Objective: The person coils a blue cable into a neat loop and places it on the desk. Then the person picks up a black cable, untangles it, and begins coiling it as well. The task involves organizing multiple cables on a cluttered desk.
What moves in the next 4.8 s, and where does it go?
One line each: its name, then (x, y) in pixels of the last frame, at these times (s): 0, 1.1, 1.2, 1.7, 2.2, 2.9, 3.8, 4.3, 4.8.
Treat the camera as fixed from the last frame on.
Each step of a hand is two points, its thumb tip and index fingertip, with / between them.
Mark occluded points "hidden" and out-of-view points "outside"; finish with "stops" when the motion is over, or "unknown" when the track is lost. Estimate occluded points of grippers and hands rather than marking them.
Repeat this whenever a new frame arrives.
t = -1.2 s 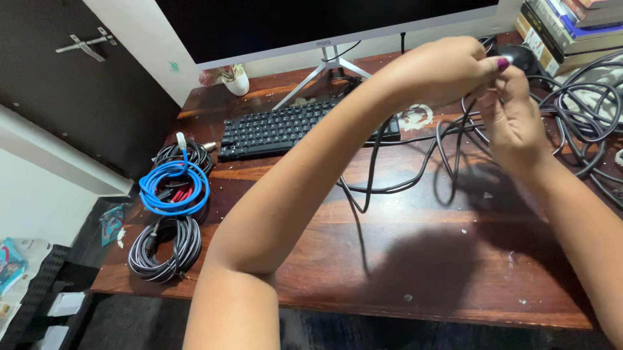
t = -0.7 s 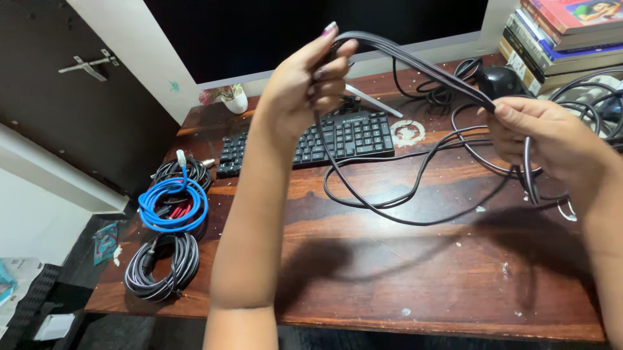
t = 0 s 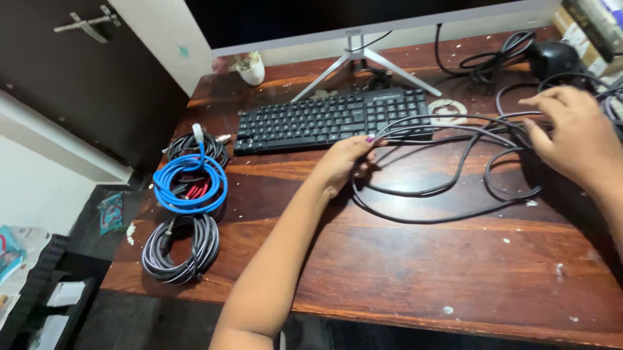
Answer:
long black audio cable: (453, 160) (460, 171) (460, 170) (462, 171) (432, 162) (414, 157) (423, 156) (414, 158) (413, 160)
left hand: (372, 140)/(386, 146) (394, 153)/(416, 156) (396, 157)/(420, 159) (407, 173)/(408, 174) (348, 121)/(354, 129) (372, 130)/(378, 127) (375, 121)/(401, 121) (367, 129)/(377, 124) (361, 140)/(355, 114)
right hand: (528, 123)/(528, 103) (417, 142)/(420, 141) (418, 147)/(416, 142) (412, 151)/(410, 144) (411, 141)/(407, 107) (410, 143)/(409, 110) (399, 162)/(391, 158) (394, 168)/(386, 163) (556, 136)/(547, 116)

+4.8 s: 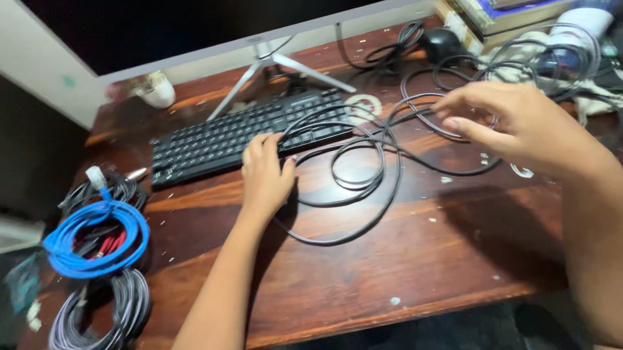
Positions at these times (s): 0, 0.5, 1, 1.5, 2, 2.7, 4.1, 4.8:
long black audio cable: (346, 170) (345, 165) (343, 165) (327, 171) (330, 177) (341, 176) (331, 183) (345, 184)
white ribbed cable tie: (557, 123) (557, 123) (470, 131) (335, 150) (348, 166) (421, 129) (294, 134) (329, 101)
left hand: (291, 160)/(279, 135) (338, 181)/(341, 165) (353, 194)/(356, 184) (329, 167)/(344, 168) (311, 176)/(329, 170) (345, 210)/(345, 187) (301, 136)/(311, 142) (334, 109)/(373, 130)
right hand: (457, 132)/(446, 113) (546, 164)/(587, 146) (490, 133)/(494, 125) (312, 203)/(317, 192) (368, 162)/(356, 149) (425, 109)/(419, 111) (385, 153)/(378, 128) (399, 131)/(387, 119)

